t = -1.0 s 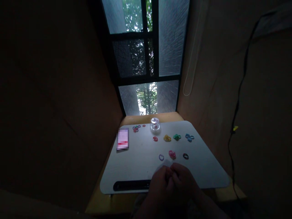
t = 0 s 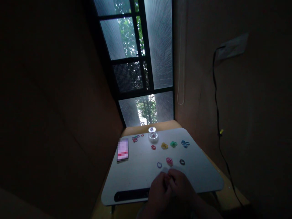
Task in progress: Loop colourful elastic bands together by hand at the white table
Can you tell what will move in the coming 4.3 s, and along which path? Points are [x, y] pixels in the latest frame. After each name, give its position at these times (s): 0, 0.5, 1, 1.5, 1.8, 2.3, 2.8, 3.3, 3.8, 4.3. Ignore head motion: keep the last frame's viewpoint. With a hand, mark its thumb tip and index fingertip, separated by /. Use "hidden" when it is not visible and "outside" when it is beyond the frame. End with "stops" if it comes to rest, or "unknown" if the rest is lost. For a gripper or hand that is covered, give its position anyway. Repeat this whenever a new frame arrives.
left hand: [170, 183]/[168, 184] [170, 184]/[169, 185] [171, 185]/[170, 186] [171, 184]/[171, 185] [170, 184]/[170, 184] [168, 181]/[168, 182] [168, 178]/[167, 181] [169, 176]/[168, 178] [166, 177]/[167, 178] [166, 174]/[166, 176]
right hand: [171, 179]/[171, 183] [170, 178]/[171, 183] [169, 178]/[171, 183] [171, 180]/[172, 182] [171, 180]/[172, 182] [170, 178]/[170, 181] [170, 179]/[170, 181] [170, 177]/[170, 179] [168, 178]/[171, 181] [168, 173]/[172, 176]

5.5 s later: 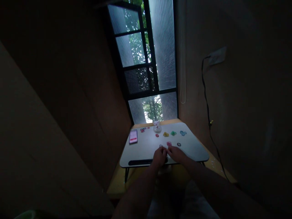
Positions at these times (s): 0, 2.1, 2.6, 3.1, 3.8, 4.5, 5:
yellow elastic band: [167, 150] [193, 198] [189, 192] [188, 191] [191, 199] [194, 205] [196, 204]
right hand: [167, 150]/[168, 153] [193, 202]/[192, 207] [190, 194]/[188, 193] [189, 193]/[190, 196] [191, 200]/[195, 206] [197, 206]/[200, 211] [198, 208]/[204, 216]

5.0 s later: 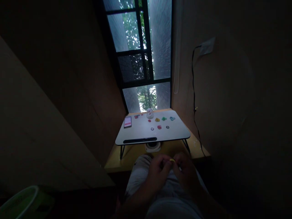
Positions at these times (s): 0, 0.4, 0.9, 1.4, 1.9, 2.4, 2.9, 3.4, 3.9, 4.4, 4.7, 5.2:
yellow elastic band: [172, 160] [160, 139] [160, 137] [161, 133] [155, 127] [153, 130] [153, 131] [158, 121] [157, 119] [157, 117] hidden hidden
left hand: [171, 161]/[172, 163] [161, 140]/[161, 143] [160, 136]/[160, 140] [160, 134]/[161, 137] [155, 129]/[155, 132] [152, 132]/[150, 135] [152, 133]/[152, 135] [152, 133]/[150, 135] [152, 134]/[149, 135] [150, 134]/[148, 135] [150, 134]/[147, 134] [142, 120]/[141, 119]
right hand: [173, 162]/[176, 166] [177, 154]/[179, 157] [173, 148]/[173, 153] [161, 133]/[162, 136] [156, 128]/[157, 130] [153, 131]/[155, 134] [153, 132]/[155, 135] [159, 122]/[159, 124] [155, 120]/[159, 121] [164, 121]/[165, 123] [177, 128]/[180, 131] [178, 131]/[180, 134]

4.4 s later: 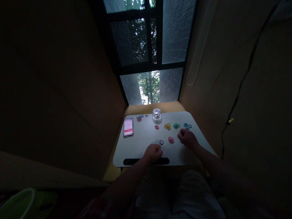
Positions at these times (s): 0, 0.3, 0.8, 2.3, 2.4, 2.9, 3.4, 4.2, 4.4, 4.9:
pink elastic band: hidden hidden hidden [141, 119] [141, 118] [140, 118] [154, 137] [166, 149] [168, 149] [169, 148]
left hand: [160, 152]/[157, 153] [159, 151]/[156, 152] [148, 128]/[147, 124] [142, 123]/[142, 121] [141, 123]/[142, 122] [140, 119]/[140, 120] [153, 138]/[153, 139] [166, 149]/[165, 149] [167, 149]/[166, 149] [169, 151]/[169, 150]
right hand: [179, 133]/[180, 136] [198, 145]/[202, 149] [197, 147]/[199, 151] [196, 147]/[198, 151] [196, 146]/[198, 150] [197, 146]/[198, 150] [197, 146]/[199, 149] [168, 150]/[168, 152] [168, 149]/[169, 151] [170, 149]/[171, 152]

